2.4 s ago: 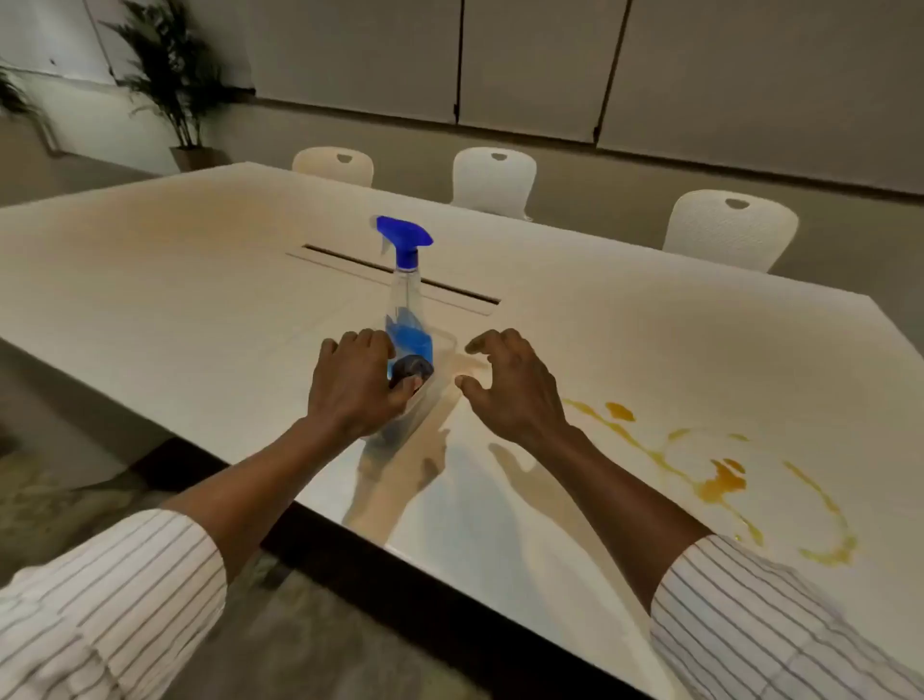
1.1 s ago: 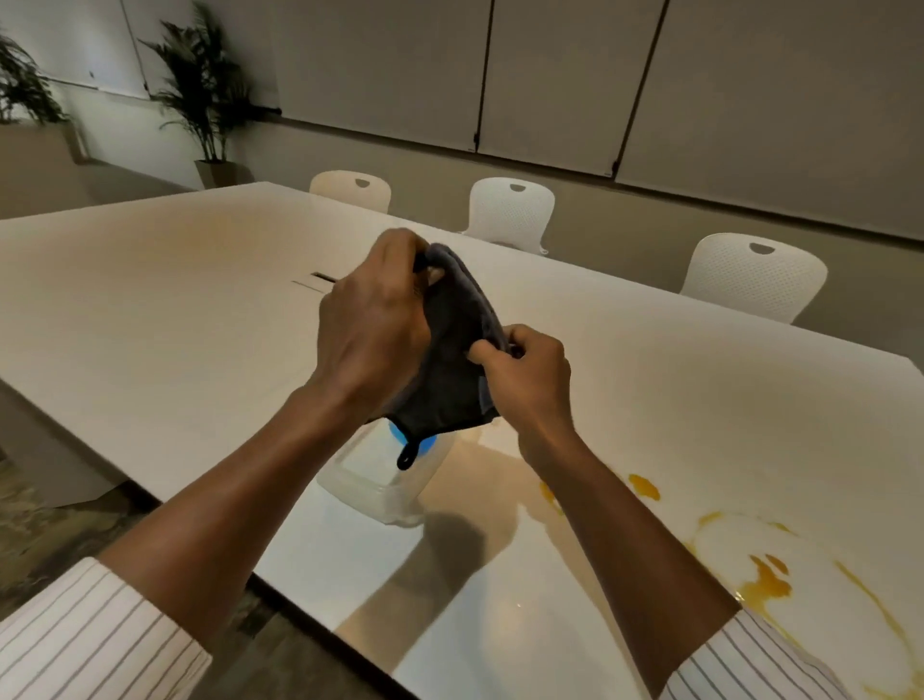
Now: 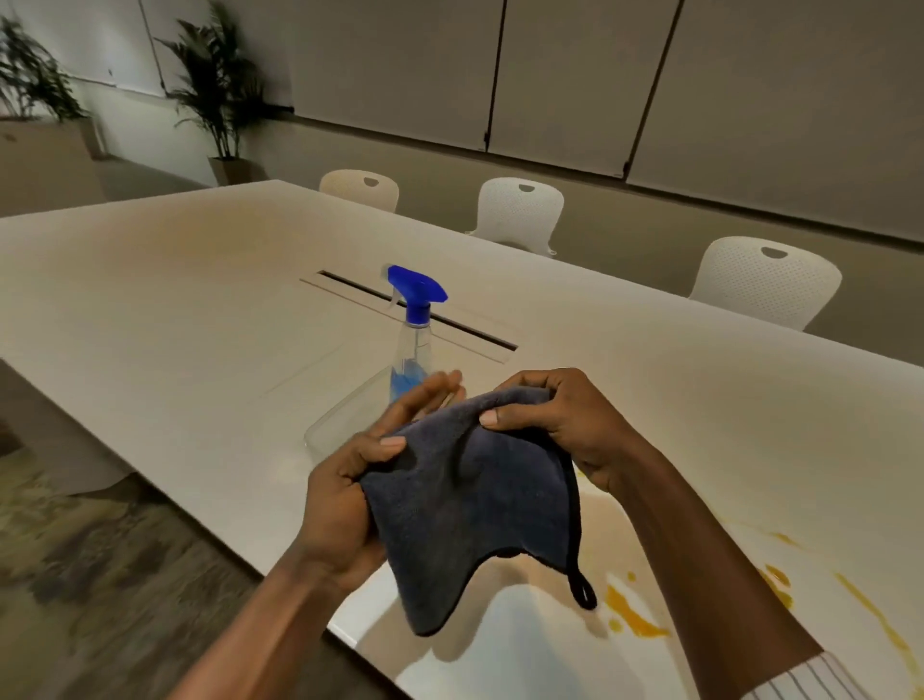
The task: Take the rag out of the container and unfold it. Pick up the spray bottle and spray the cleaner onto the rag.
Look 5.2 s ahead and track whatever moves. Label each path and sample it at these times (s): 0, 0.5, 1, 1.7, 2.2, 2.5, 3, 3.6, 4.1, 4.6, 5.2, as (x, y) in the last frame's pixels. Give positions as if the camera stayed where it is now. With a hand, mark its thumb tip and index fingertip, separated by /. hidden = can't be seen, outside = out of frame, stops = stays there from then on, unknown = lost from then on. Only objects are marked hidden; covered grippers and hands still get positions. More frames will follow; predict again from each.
dark gray rag: (469, 498) (379, 499) (345, 499) (362, 486) (423, 419) (452, 417) (458, 417) (468, 426) (476, 443) (485, 450) (383, 490)
spray bottle with blue trigger head: (413, 354) (413, 354) (413, 354) (485, 268) (596, 524) (609, 534) (649, 536) (651, 546) (631, 532) (653, 543) (560, 347)
left hand: (415, 441)/(457, 386) (327, 419)/(331, 420) (278, 423)/(276, 421) (300, 403)/(299, 399) (367, 332)/(368, 325) (399, 326)/(401, 310) (407, 326)/(408, 311) (413, 333)/(416, 314) (428, 348)/(431, 332) (435, 354)/(439, 338) (324, 412)/(327, 399)
right hand: (489, 412)/(487, 404) (432, 412)/(423, 397) (383, 333)/(409, 316) (463, 196)/(459, 198) (541, 434)/(526, 433) (549, 459)/(533, 462) (612, 459)/(582, 457) (616, 476)/(574, 456) (620, 463)/(581, 421) (607, 457)/(608, 458) (562, 249)/(548, 270)

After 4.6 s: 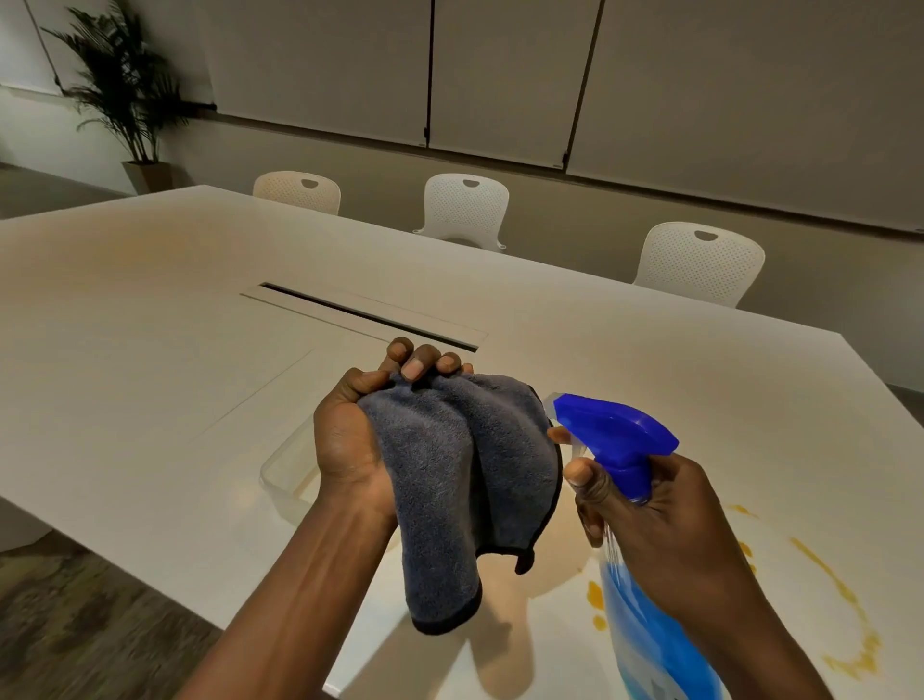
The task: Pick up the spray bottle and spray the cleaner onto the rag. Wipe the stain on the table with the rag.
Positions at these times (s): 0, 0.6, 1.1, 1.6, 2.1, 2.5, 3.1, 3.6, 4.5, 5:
dark gray rag: (461, 476) (356, 538) (325, 567) (344, 551) (392, 556) (526, 577) (922, 689) outside (820, 663) (882, 668)
spray bottle with blue trigger head: (642, 560) (529, 362) (474, 348) (470, 378) stops
left hand: (398, 379)/(400, 362) (280, 461)/(282, 443) (253, 491)/(254, 475) (284, 474)/(286, 458) (328, 471)/(336, 457) (488, 467)/(495, 449) (634, 632)/(655, 560) outside/(574, 674) outside/(582, 673) outside/(582, 675)
right hand: (591, 479)/(587, 472) (523, 262)/(509, 282) (460, 284)/(457, 282) (460, 325)/(459, 319) (492, 375)/(520, 359) (586, 546)/(560, 499) outside/(923, 614) outside/(744, 679) (743, 678)/(740, 597) (789, 667)/(787, 601)

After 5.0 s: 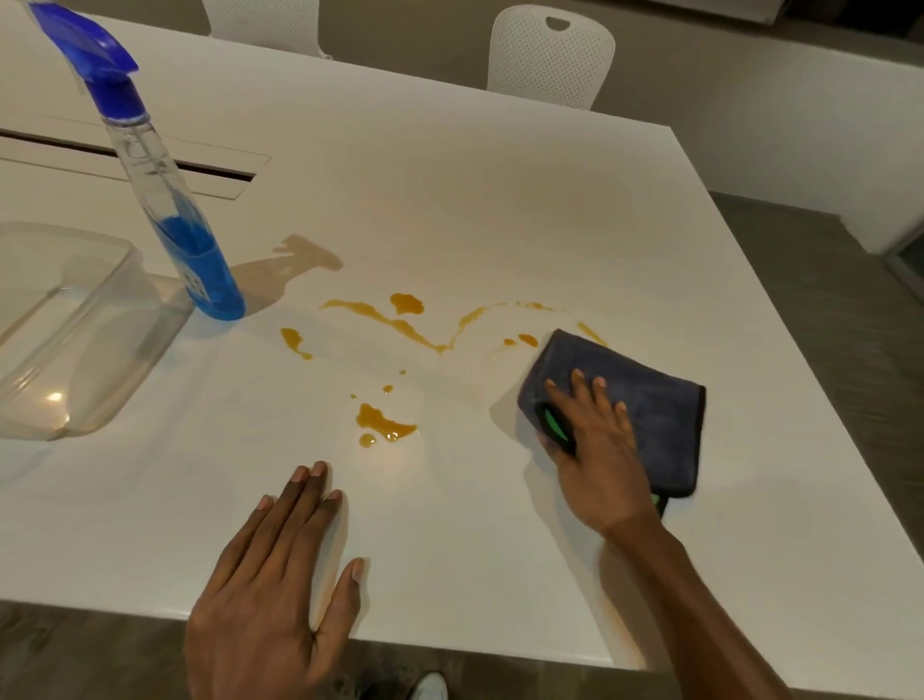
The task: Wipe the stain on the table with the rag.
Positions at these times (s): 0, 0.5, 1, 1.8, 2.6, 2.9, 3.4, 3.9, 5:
dark gray rag: (618, 413) (655, 413) (662, 426) (600, 380) (574, 410) (542, 367) (606, 368) (651, 407) (652, 422)
right hand: (549, 433)/(552, 378) (581, 423)/(586, 374) (596, 448)/(594, 395) (532, 392)/(537, 348) (518, 447)/(508, 393) (479, 385)/(481, 338) (537, 382)/(541, 339) (586, 428)/(583, 378) (590, 446)/(582, 397)

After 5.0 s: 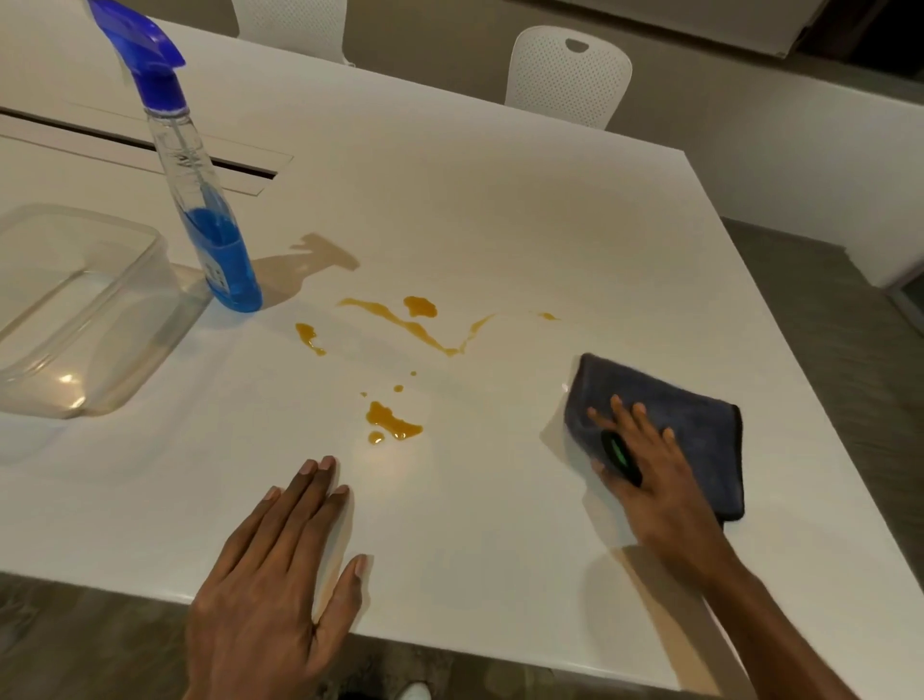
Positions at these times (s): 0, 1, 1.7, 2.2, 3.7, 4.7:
dark gray rag: (658, 436) (607, 402) (580, 343) (557, 344) (509, 329) (466, 294)
right hand: (595, 457)/(590, 407) (551, 436)/(542, 388) (533, 364)/(530, 318) (513, 379)/(500, 339) (454, 352)/(458, 309) (417, 316)/(421, 277)

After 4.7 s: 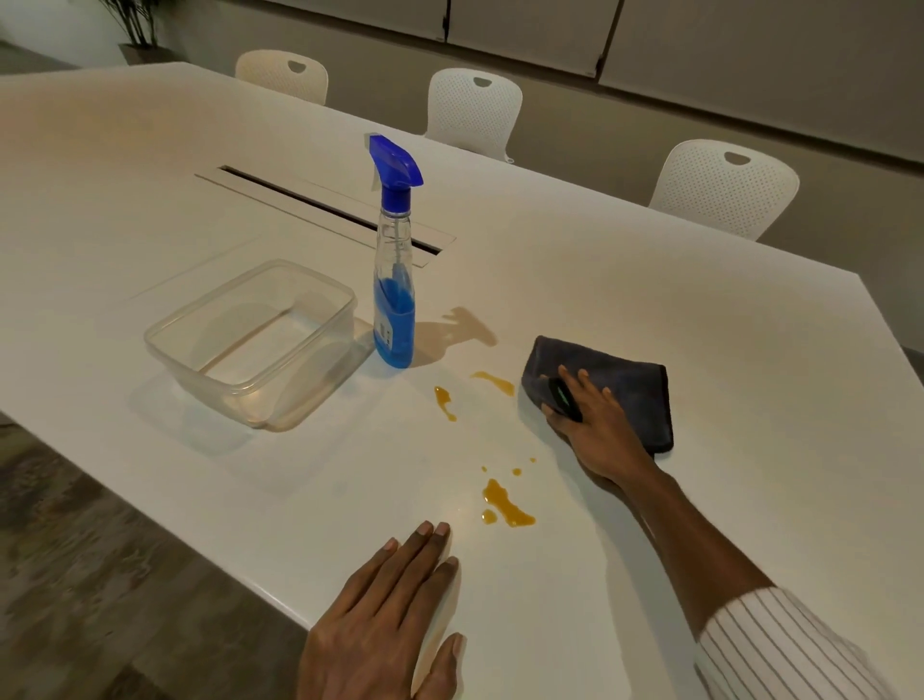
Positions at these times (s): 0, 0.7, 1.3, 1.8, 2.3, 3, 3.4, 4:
dark gray rag: (601, 394) (527, 380) (593, 419) (530, 396) (522, 407) (540, 460) (611, 479) (647, 501)
left hand: (458, 633)/(453, 565) (458, 632)/(455, 565) (457, 633)/(456, 565) (454, 632)/(454, 562) (455, 632)/(452, 562) (451, 629)/(443, 576) (447, 631)/(437, 589) (446, 632)/(437, 596)
right hand: (549, 405)/(557, 367) (481, 400)/(491, 360) (546, 440)/(555, 391) (481, 414)/(492, 373) (487, 426)/(491, 388) (497, 505)/(485, 446) (572, 521)/(553, 469) (595, 544)/(582, 487)

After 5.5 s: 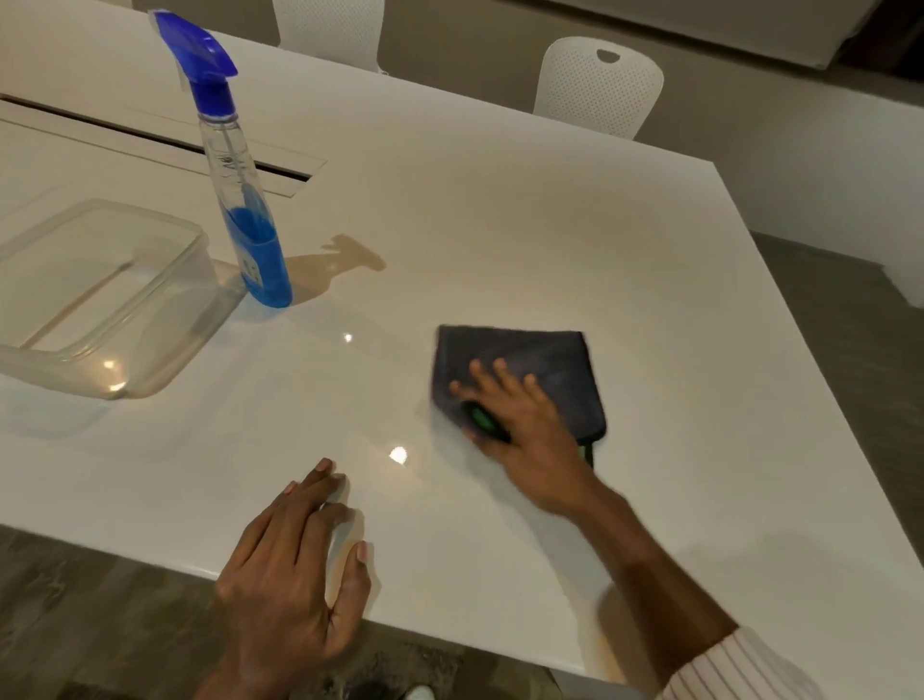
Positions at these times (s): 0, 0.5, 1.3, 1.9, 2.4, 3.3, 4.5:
dark gray rag: (517, 385) (597, 372) (414, 370) (596, 329) (636, 420) (321, 414) (437, 436)
left hand: (359, 541)/(345, 512) (354, 539)/(347, 515) (362, 536)/(347, 517) (362, 543)/(350, 522) (354, 539)/(342, 514) (324, 603)/(320, 565) (326, 593)/(330, 542)
right hand: (469, 430)/(455, 384) (547, 395)/(540, 353) (375, 420)/(352, 373) (540, 329)/(545, 303) (568, 431)/(570, 384) (342, 490)/(268, 456) (404, 512)/(364, 450)

